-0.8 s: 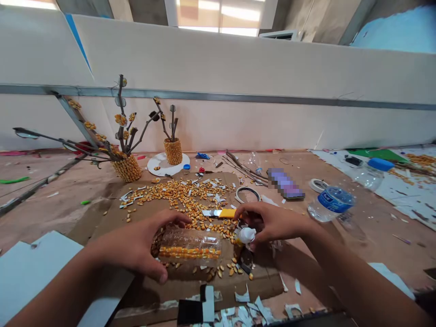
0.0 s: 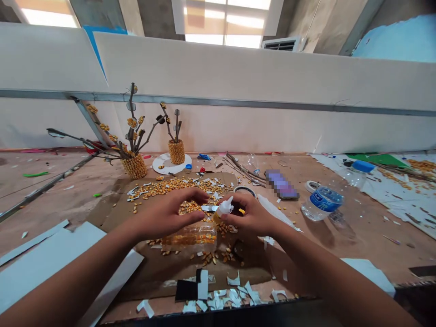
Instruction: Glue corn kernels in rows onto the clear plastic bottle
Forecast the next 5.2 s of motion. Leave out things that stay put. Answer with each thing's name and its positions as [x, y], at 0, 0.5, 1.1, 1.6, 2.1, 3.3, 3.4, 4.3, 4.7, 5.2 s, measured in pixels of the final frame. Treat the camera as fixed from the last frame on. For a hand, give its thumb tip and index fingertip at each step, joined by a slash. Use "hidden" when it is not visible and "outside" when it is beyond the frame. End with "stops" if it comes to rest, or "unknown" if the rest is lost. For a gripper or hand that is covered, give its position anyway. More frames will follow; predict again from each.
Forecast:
white glue bottle with pointed nozzle: [223, 211] [191, 188] [188, 189] [185, 191] [188, 200] hidden hidden [184, 208] [184, 202] [185, 207]
yellow utility knife: [221, 210] [221, 210] [222, 209] [224, 192] [218, 203] [209, 211] [210, 211] [213, 205] [228, 192] [220, 204]
left hand: [207, 215]/[209, 203] [201, 195]/[199, 190] [195, 194]/[192, 196] [193, 195]/[193, 194] [194, 198]/[198, 201] [198, 208]/[190, 216] [198, 207]/[190, 216] [200, 202]/[194, 213] [192, 198]/[186, 212] [195, 205]/[188, 217]
right hand: [219, 220]/[223, 214] [214, 182]/[215, 178] [223, 218]/[220, 210] [226, 190]/[223, 204] [216, 208]/[211, 201] [211, 217]/[205, 203] [213, 216]/[206, 202] [216, 210]/[210, 198] [227, 194]/[223, 186] [218, 209]/[215, 203]

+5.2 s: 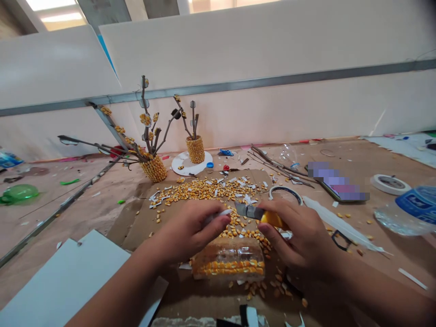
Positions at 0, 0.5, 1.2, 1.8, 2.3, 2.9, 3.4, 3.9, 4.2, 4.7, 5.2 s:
clear plastic bottle with rows of corn kernels: [229, 262] [229, 262] [230, 259] [231, 257] [267, 265] [268, 268] stops
white glue bottle with pointed nozzle: [215, 219] [205, 211] [246, 235] [261, 210] [277, 230] [290, 238] [289, 243] stops
yellow utility knife: [266, 216] [260, 217] hidden hidden [259, 223] stops
left hand: [229, 218]/[220, 232] [215, 224]/[220, 184] [269, 259]/[280, 200] [190, 270]/[206, 238] [231, 265]/[243, 234] [236, 263]/[246, 231] [236, 266]/[247, 232] stops
right hand: [262, 222]/[257, 213] [253, 218]/[254, 214] [253, 270]/[239, 240] [259, 230]/[257, 217] [275, 232]/[266, 224] [273, 240]/[278, 236] [272, 242]/[275, 238] [271, 245]/[273, 237] [272, 244]/[273, 237] [271, 244]/[272, 238] [276, 245]/[276, 239]

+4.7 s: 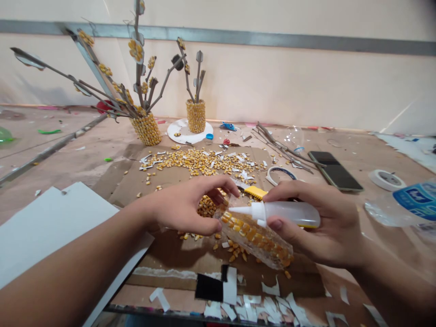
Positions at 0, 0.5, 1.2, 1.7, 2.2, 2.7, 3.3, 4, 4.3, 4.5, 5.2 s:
white glue bottle with pointed nozzle: [282, 214] [284, 214] [288, 219] [289, 218] [283, 216] [283, 216] [283, 217] [282, 217] [282, 217] [284, 218] [289, 221]
right hand: [264, 213]/[268, 207] [270, 214]/[272, 208] [273, 215]/[274, 212] [273, 217]/[274, 213] [272, 216]/[268, 209] [271, 211]/[268, 212] [269, 213]/[266, 211] [268, 213]/[265, 213] [268, 215]/[264, 210] [272, 214]/[267, 212] [274, 214]/[274, 218]

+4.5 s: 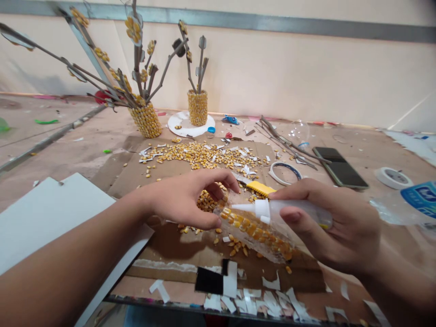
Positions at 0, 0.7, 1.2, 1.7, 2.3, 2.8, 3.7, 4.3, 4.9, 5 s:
clear plastic bottle with rows of corn kernels: [258, 231] [257, 230] [256, 228] [257, 229] [255, 227] [252, 226] [248, 223] [245, 221] [241, 218] [241, 219]
white glue bottle with pointed nozzle: [290, 213] [295, 216] [295, 215] [292, 215] [294, 217] [295, 218] stops
left hand: [219, 226]/[237, 198] [221, 226]/[238, 199] [218, 223]/[237, 199] [219, 224]/[237, 198] [216, 221]/[236, 197] [213, 219]/[234, 196] [210, 215]/[231, 194] [205, 210]/[230, 191] [204, 209]/[228, 189] [205, 208]/[227, 188]
right hand: [277, 209]/[271, 207] [279, 209]/[279, 213] [280, 207]/[281, 212] [276, 212]/[275, 208] [277, 213]/[278, 215] [276, 211]/[278, 213] [281, 214]/[281, 215] [282, 216]/[281, 216] stops

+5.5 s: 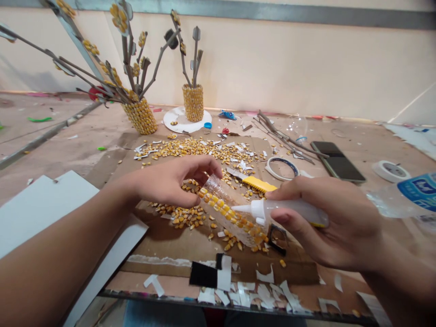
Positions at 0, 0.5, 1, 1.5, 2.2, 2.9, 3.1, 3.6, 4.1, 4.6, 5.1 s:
clear plastic bottle with rows of corn kernels: [234, 213] [239, 216] [241, 216] [233, 208] [229, 205] [226, 202] [225, 201] [225, 201] [224, 200] [223, 198] [219, 196]
left hand: [198, 204]/[221, 182] [203, 207]/[223, 185] [206, 208]/[225, 185] [199, 204]/[221, 181] [198, 199]/[219, 178] [195, 197]/[217, 176] [195, 196]/[216, 175] [194, 196]/[216, 175] [195, 196]/[217, 176] [192, 195]/[213, 173] [192, 192]/[211, 171]

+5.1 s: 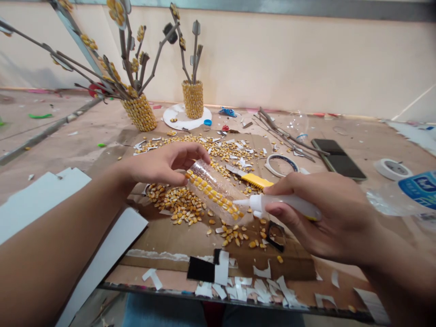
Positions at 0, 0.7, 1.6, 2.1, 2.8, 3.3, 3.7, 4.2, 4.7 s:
clear plastic bottle with rows of corn kernels: [217, 193] [212, 188] [211, 185] [216, 201] [221, 208] [222, 211] stops
white glue bottle with pointed nozzle: [282, 206] [284, 206] [306, 146] [275, 154] [271, 161] [265, 161] stops
yellow utility knife: [254, 180] [254, 180] [254, 180] [254, 180] [254, 180] [250, 181] [257, 184] [262, 187] [257, 167]
left hand: [189, 188]/[209, 167] [186, 183]/[203, 162] [184, 179]/[203, 160] [187, 196]/[206, 174] [181, 211]/[208, 183] [190, 159]/[190, 160] [188, 163]/[192, 165] [193, 166]/[193, 170] [197, 157]/[193, 159]
right hand: [265, 201]/[268, 208] [266, 200]/[269, 207] [303, 147]/[284, 144] [260, 167]/[265, 164] [260, 174]/[269, 172] [255, 187]/[272, 183] [264, 194]/[271, 192] [271, 198]/[278, 197] [274, 170]/[276, 189]

